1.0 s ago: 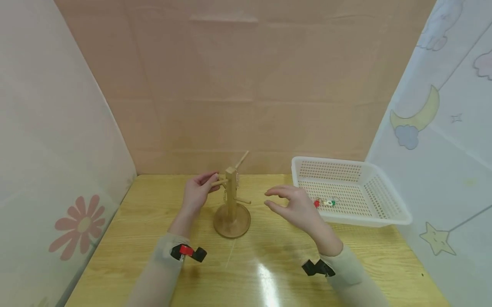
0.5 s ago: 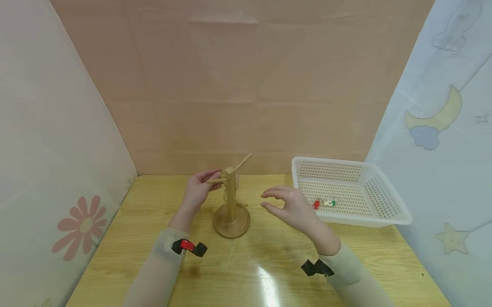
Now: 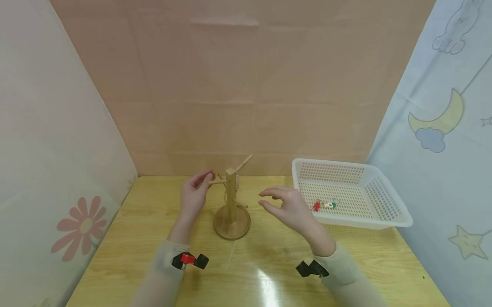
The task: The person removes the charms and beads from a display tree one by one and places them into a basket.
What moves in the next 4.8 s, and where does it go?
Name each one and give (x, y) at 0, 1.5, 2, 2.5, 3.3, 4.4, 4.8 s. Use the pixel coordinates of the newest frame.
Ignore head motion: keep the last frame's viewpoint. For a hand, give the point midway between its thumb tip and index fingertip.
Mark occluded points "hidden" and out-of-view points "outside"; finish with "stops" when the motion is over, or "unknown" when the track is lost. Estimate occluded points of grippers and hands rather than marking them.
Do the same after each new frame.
right hand: (263, 201) (247, 190) (244, 190) (241, 189) (238, 185) stops

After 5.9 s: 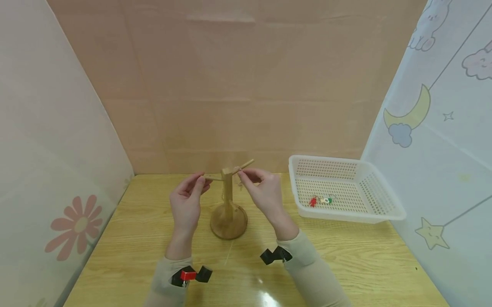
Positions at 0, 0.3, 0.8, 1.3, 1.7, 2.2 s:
small pink charm on a ring: (240, 179) (243, 176) (250, 172) (263, 172) (267, 174) (279, 179)
right hand: (242, 174) (246, 171) (254, 167) (265, 163) (270, 166) (284, 171)

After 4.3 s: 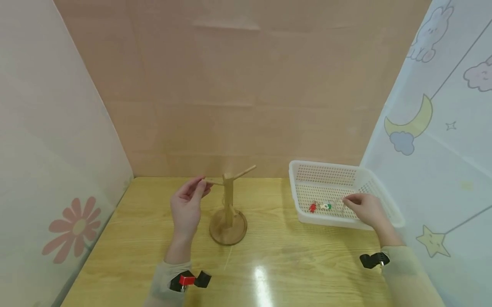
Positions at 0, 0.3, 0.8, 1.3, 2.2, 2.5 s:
right hand: (350, 202) (351, 206) (350, 208) (356, 206) (347, 190) (321, 188)

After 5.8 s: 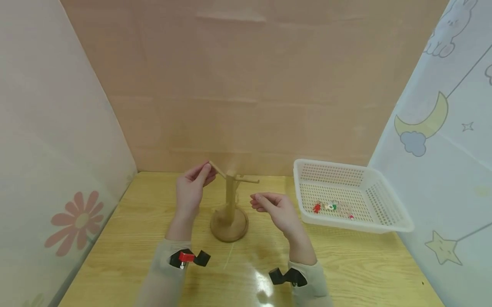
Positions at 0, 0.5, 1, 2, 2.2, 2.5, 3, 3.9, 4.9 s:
gold charm on a ring: hidden (237, 195) (237, 197) (236, 201) (236, 201) (235, 201) (236, 200) (241, 198) (249, 195)
left hand: (212, 165) (226, 201) (222, 204) (214, 198) stops
right hand: (257, 199) (253, 198) (251, 197) (237, 202) (237, 202) (236, 203) (237, 202) (246, 196) (257, 192)

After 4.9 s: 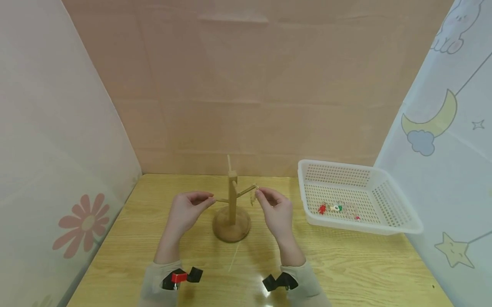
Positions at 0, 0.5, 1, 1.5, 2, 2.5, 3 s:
gold charm on a ring: (253, 196) (258, 197) (260, 195) (264, 194) (285, 192) (312, 189) (315, 195)
right hand: (260, 193) (263, 192) (267, 191) (271, 190) (295, 187) (320, 183) (323, 188)

